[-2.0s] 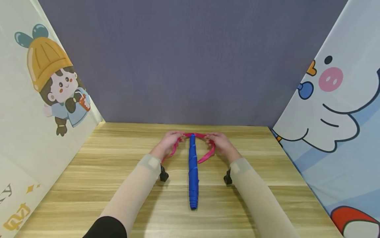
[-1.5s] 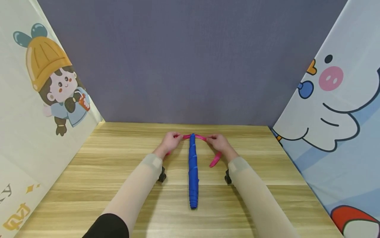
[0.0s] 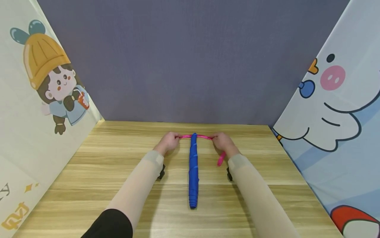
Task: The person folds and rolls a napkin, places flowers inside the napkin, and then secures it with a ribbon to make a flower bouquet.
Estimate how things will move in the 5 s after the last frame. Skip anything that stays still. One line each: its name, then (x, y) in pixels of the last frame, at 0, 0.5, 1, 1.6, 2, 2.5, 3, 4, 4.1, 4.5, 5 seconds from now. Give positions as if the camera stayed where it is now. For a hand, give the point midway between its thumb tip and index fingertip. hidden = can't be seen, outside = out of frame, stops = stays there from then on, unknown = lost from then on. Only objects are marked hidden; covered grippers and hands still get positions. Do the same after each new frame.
pink ribbon: (197, 136) (198, 138) (198, 141) (198, 140) (198, 148) (197, 148) (198, 149) (199, 151) (198, 151) (198, 156) (198, 159)
left hand: (181, 137) (183, 137) (182, 140) (183, 149) (192, 163) (193, 165) (192, 168) (193, 173) (193, 174) (192, 178) (193, 184)
right hand: (213, 138) (216, 138) (218, 141) (209, 148) (199, 159) (197, 163) (197, 166) (197, 171) (197, 171) (198, 176) (198, 180)

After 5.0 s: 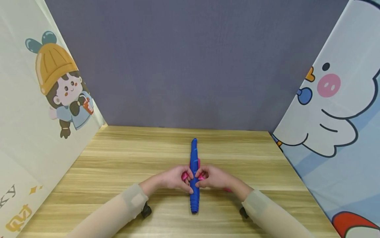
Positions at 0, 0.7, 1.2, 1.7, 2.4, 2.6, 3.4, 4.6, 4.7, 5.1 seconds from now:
left hand: (193, 188) (194, 184) (193, 188) (192, 189) (174, 162) (171, 160) (165, 161) (159, 163) (158, 163) (153, 157)
right hand: (198, 184) (198, 181) (199, 185) (200, 188) (220, 165) (224, 164) (230, 165) (243, 165) (243, 163) (242, 157)

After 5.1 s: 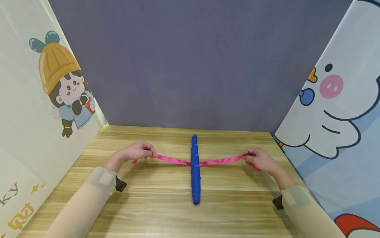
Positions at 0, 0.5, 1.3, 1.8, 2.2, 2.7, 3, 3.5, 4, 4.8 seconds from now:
pink ribbon: (201, 164) (201, 164) (201, 164) (200, 160) (198, 156) (196, 155) (195, 157) (195, 159) stops
left hand: (154, 157) (165, 146) (195, 144) (198, 148) (197, 147) (196, 143) (193, 143) (189, 144) (186, 142) (183, 146)
right hand: (244, 157) (237, 150) (208, 147) (199, 145) (198, 145) (200, 146) (207, 147) (212, 146) (215, 146) (217, 143)

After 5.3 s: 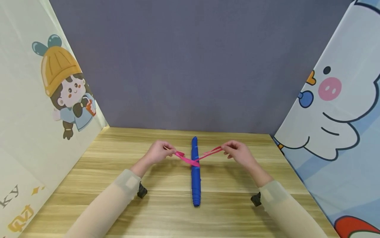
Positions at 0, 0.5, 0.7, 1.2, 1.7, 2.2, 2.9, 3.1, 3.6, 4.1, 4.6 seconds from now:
left hand: (177, 153) (176, 152) (177, 152) (179, 148) (188, 145) (189, 146) (197, 159) stops
right hand: (224, 147) (225, 149) (224, 149) (219, 145) (215, 144) stops

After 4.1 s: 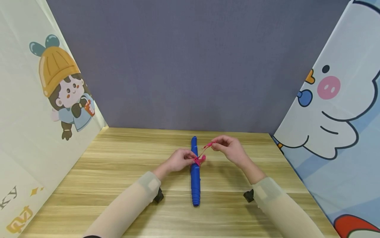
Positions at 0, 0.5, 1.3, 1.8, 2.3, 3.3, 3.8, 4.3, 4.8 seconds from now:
left hand: (196, 161) (196, 162) (197, 161) (195, 160) (198, 166) (197, 164) (197, 164) (191, 164) (188, 164)
right hand: (214, 144) (213, 145) (214, 145) (214, 145) (213, 145) (213, 146) (213, 146) (217, 147) (221, 149)

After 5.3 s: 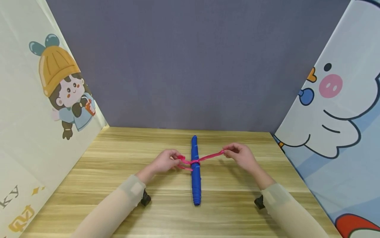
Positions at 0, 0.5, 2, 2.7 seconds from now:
left hand: (182, 162) (172, 161) (165, 164) (164, 165)
right hand: (226, 150) (229, 155) (230, 164) (232, 165)

